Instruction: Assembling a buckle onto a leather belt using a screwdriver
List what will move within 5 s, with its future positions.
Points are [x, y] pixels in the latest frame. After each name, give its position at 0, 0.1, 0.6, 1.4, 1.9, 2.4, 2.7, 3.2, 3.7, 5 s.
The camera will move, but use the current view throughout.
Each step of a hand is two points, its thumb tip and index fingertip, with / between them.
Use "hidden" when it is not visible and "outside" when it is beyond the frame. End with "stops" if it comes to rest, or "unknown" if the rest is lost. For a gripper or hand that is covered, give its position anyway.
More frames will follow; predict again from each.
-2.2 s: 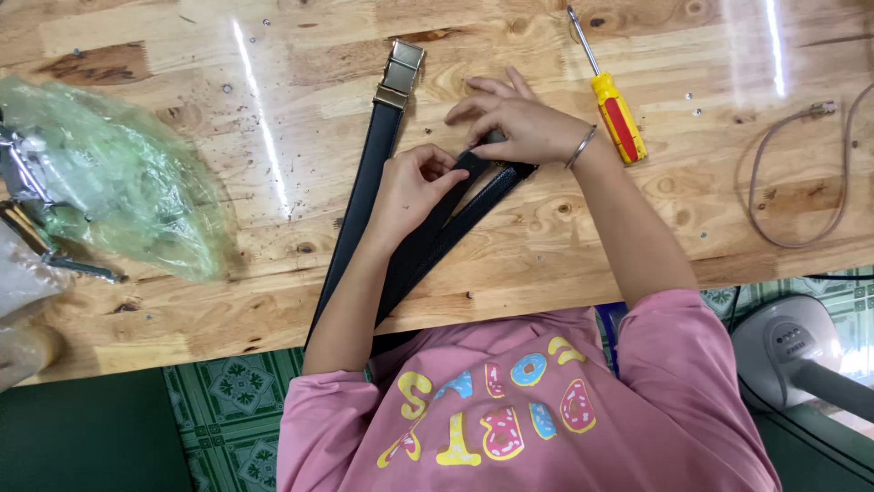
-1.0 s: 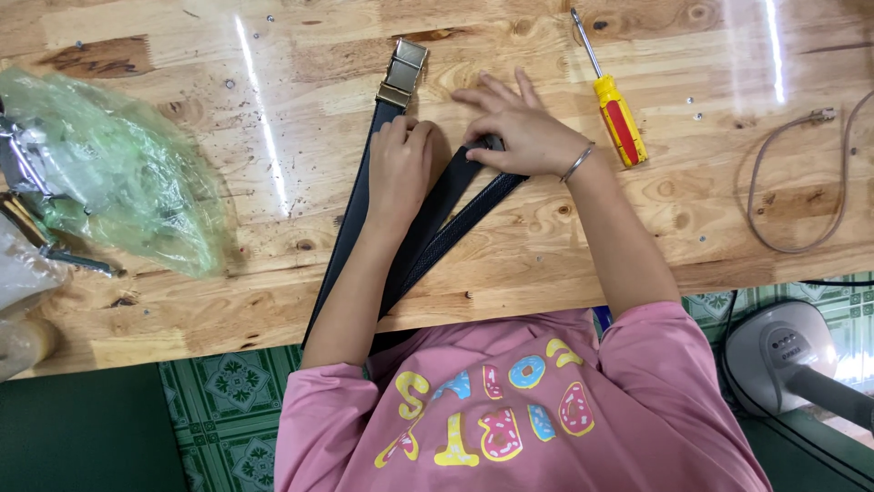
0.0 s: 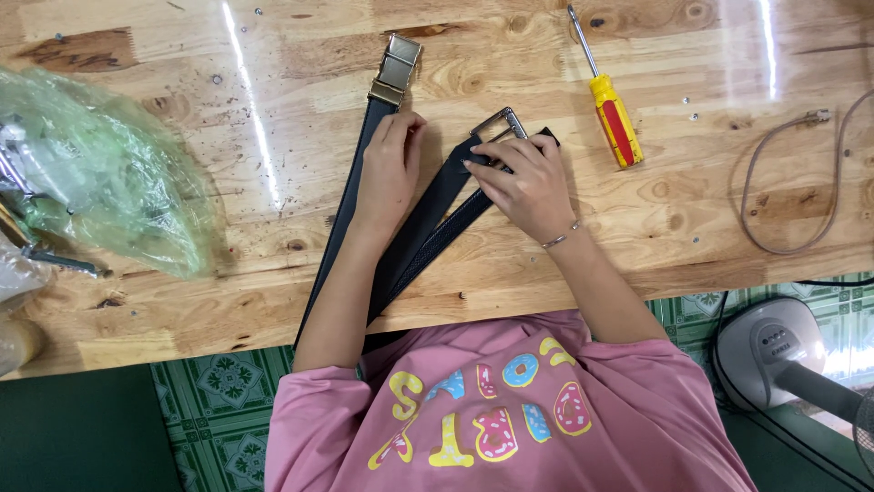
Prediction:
left hand: [420, 128]/[422, 125] [439, 135]/[438, 132] [458, 160]/[462, 154] [455, 162]/[453, 148] [450, 165]/[452, 151] stops
right hand: [472, 172]/[470, 173] [471, 171]/[471, 171] [468, 163]/[467, 154] [463, 166]/[457, 158] [462, 161]/[457, 160] [454, 166]/[454, 162] [451, 169]/[454, 164] [460, 162]/[466, 159] [459, 166]/[467, 157] [460, 158]/[466, 155]

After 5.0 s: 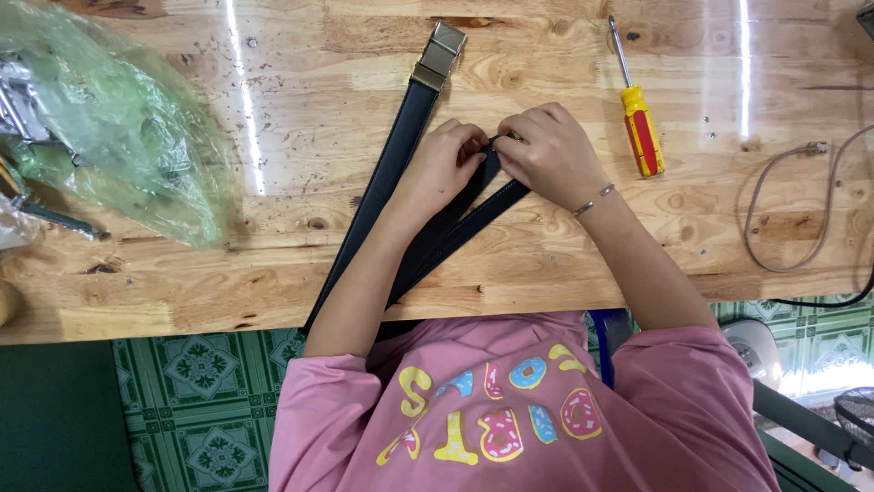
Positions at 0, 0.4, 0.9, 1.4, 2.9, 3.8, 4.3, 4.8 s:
yellow and red screwdriver: [638, 112] [638, 112] [638, 112] [638, 112] [638, 112] [638, 112] [668, 128] [592, 171]
right hand: [499, 150]/[504, 148] [491, 146]/[494, 146] [492, 153]/[499, 155] [495, 158]/[500, 158] [500, 154]/[498, 150] [551, 113]/[553, 102] [681, 135]/[719, 128] [610, 185]/[639, 167]

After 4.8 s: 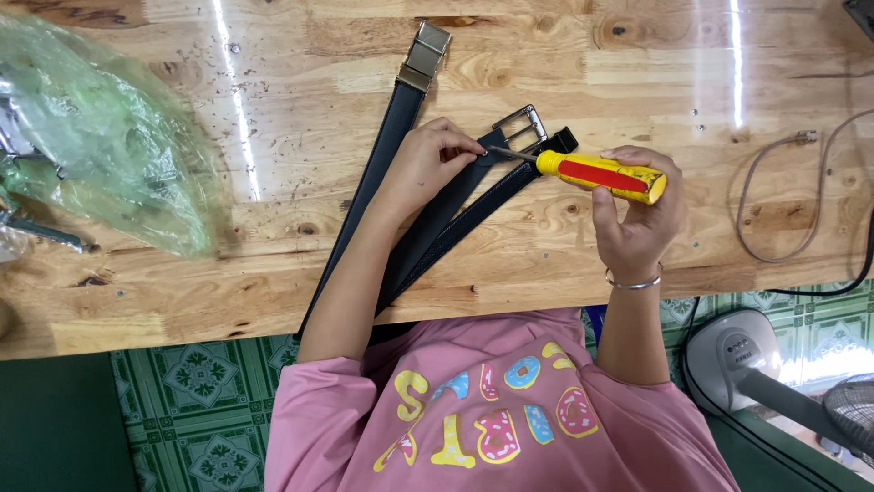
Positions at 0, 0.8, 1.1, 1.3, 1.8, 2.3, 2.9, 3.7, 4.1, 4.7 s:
yellow and red screwdriver: [580, 169] [575, 168] [554, 158] [541, 139] [540, 112] [555, 99] [547, 116] [548, 101] [555, 109] [557, 102]
black leather belt with pin buckle: [436, 221] [434, 221] [436, 222] [436, 221] [444, 222] [460, 205] [518, 190] stops
left hand: [473, 158]/[481, 151] [474, 158]/[482, 148] [474, 159]/[482, 150] [473, 156]/[485, 151] [473, 161]/[478, 147] [479, 160]/[476, 151] [492, 257]/[472, 266] [397, 359]/[383, 348] [406, 379]/[392, 366] [418, 401]/[406, 380]
right hand: [599, 184]/[627, 165] [592, 176]/[618, 159] [562, 175]/[573, 142] [543, 152]/[566, 105] [546, 120]/[551, 31] [537, 97]/[542, 59] [547, 128]/[525, 69] [546, 117]/[533, 45] [570, 128]/[539, 48] [535, 116]/[526, 86]

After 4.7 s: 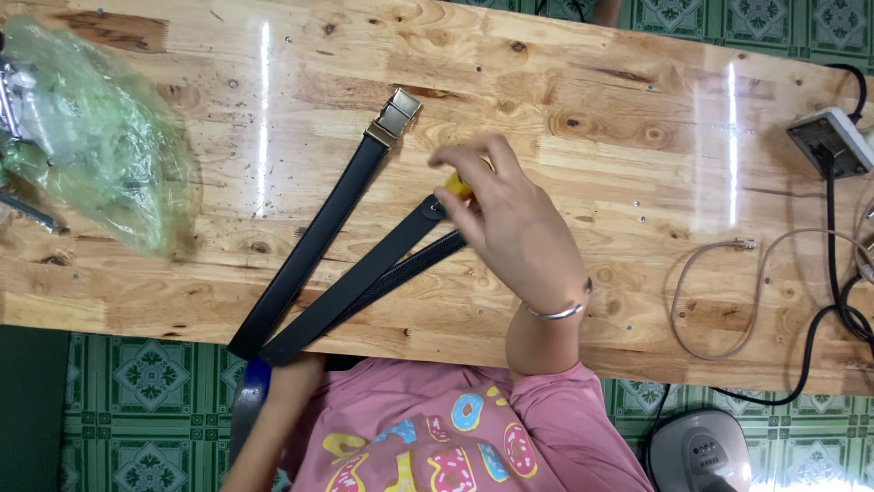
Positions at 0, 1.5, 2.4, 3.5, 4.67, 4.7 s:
yellow and red screwdriver: [460, 183] [459, 192] [449, 187] [451, 194] [447, 196] [447, 200]
black leather belt with pin buckle: [366, 269] [387, 267] [434, 223] [380, 270] stops
left hand: [355, 447]/[349, 422] [457, 219]/[429, 199] [455, 220]/[436, 195] [441, 228]/[444, 199] [428, 218]/[440, 204] [428, 218]/[442, 204]
right hand: [436, 192]/[434, 166] [449, 203]/[444, 152] [443, 208]/[436, 168] [448, 210]/[433, 169] [446, 214]/[427, 160] [450, 216]/[425, 164]

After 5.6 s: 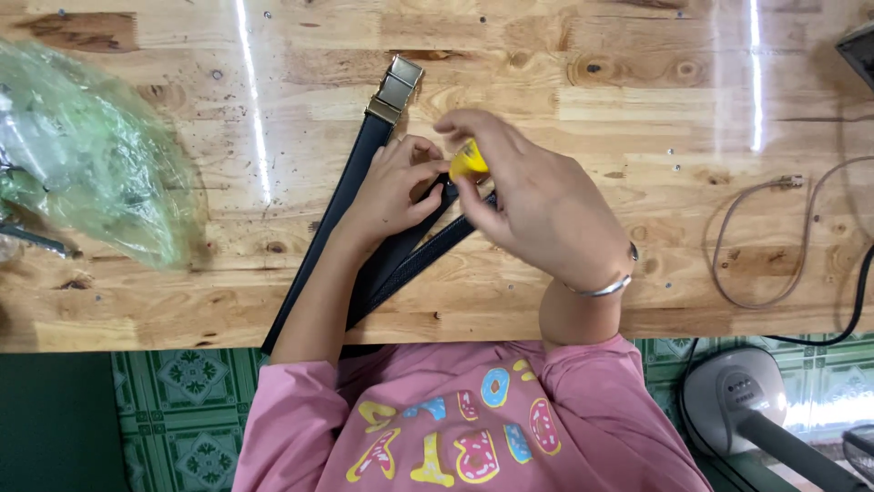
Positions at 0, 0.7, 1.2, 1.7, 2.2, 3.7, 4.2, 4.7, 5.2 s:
yellow and red screwdriver: [467, 161] [478, 155] [470, 168] [485, 160] [417, 230] [482, 161] [480, 161] [474, 158] [474, 169]
left hand: [442, 189]/[455, 170] [443, 186]/[461, 165] [443, 188]/[459, 167] [556, 474]/[559, 452] [551, 468]/[541, 424] [436, 181]/[428, 181] [438, 183]/[436, 179] stops
right hand: [459, 179]/[448, 124] [457, 165]/[452, 121] [478, 182]/[449, 126] [499, 171]/[475, 112] [442, 210]/[407, 176] [461, 190]/[465, 154] [458, 191]/[464, 155] [449, 188]/[458, 133] [461, 184]/[464, 140]

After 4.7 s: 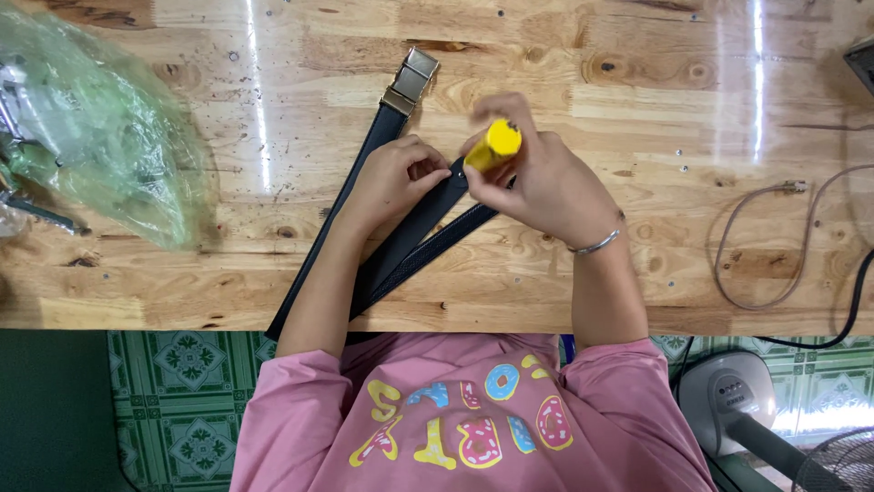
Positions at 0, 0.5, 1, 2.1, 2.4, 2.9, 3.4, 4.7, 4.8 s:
yellow and red screwdriver: [492, 148] [493, 157] [496, 157] [489, 156] [492, 168] [500, 160] [482, 180] [480, 167] [483, 161]
right hand: [464, 177]/[478, 123] [480, 172]/[486, 129] [483, 166]/[485, 124] [466, 173]/[469, 126] [466, 174]/[472, 137] [477, 156]/[493, 111] [457, 188]/[458, 154] [456, 178]/[459, 140] [467, 186]/[464, 124]

